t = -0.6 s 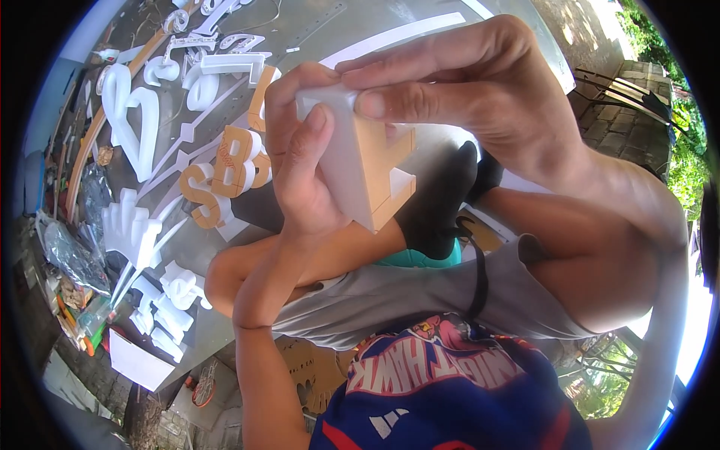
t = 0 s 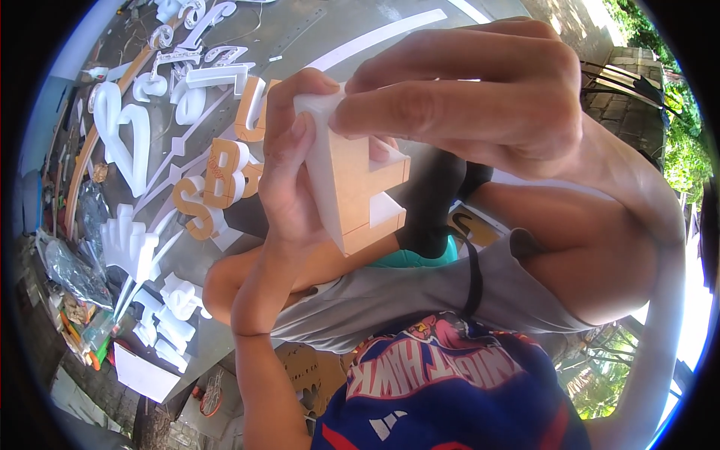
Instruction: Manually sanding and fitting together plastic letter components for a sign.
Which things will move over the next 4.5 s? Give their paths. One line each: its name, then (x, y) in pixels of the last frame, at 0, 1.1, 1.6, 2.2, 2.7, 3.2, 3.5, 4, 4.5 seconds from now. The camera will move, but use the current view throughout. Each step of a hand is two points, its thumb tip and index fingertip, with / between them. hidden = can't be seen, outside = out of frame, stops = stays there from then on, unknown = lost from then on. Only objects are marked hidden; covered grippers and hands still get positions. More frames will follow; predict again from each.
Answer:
white plastic letter E: (347, 171) (365, 184) (351, 173) (350, 175) (348, 180) (340, 178) (347, 174) (330, 149) (310, 132)
brown backing paper: (362, 183) (388, 195) (371, 184) (372, 186) (372, 189) (366, 186) (371, 182) (347, 157) (324, 145)
left hand: (289, 123)/(327, 87) (332, 129)/(365, 96) (312, 117)/(334, 81) (314, 127)/(341, 87) (320, 127)/(344, 85) (304, 116)/(331, 75) (304, 118)/(330, 73) (275, 91)/(302, 62) (245, 80)/(277, 52)
right hand: (381, 130)/(349, 103) (391, 152)/(380, 111) (390, 121)/(366, 88) (380, 141)/(352, 84) (359, 133)/(338, 91) (379, 123)/(341, 84) (377, 121)/(339, 84) (385, 88)/(380, 60) (381, 95)/(367, 70)

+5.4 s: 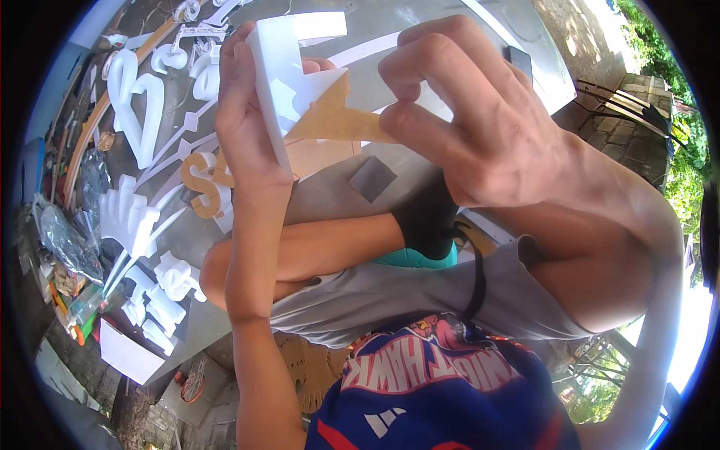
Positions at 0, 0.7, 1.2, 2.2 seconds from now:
white plastic letter E: (290, 84) (225, 80) (278, 86) (296, 89)
brown backing paper: (332, 119) (322, 135) (374, 159) (403, 160)
left hand: (234, 56)/(258, 31) (187, 63)/(214, 33) (239, 62)/(270, 38) (273, 58)/(295, 55)
right hand: (425, 142)/(404, 108) (438, 141)/(413, 115) (441, 115)/(431, 114) (442, 104)/(428, 102)

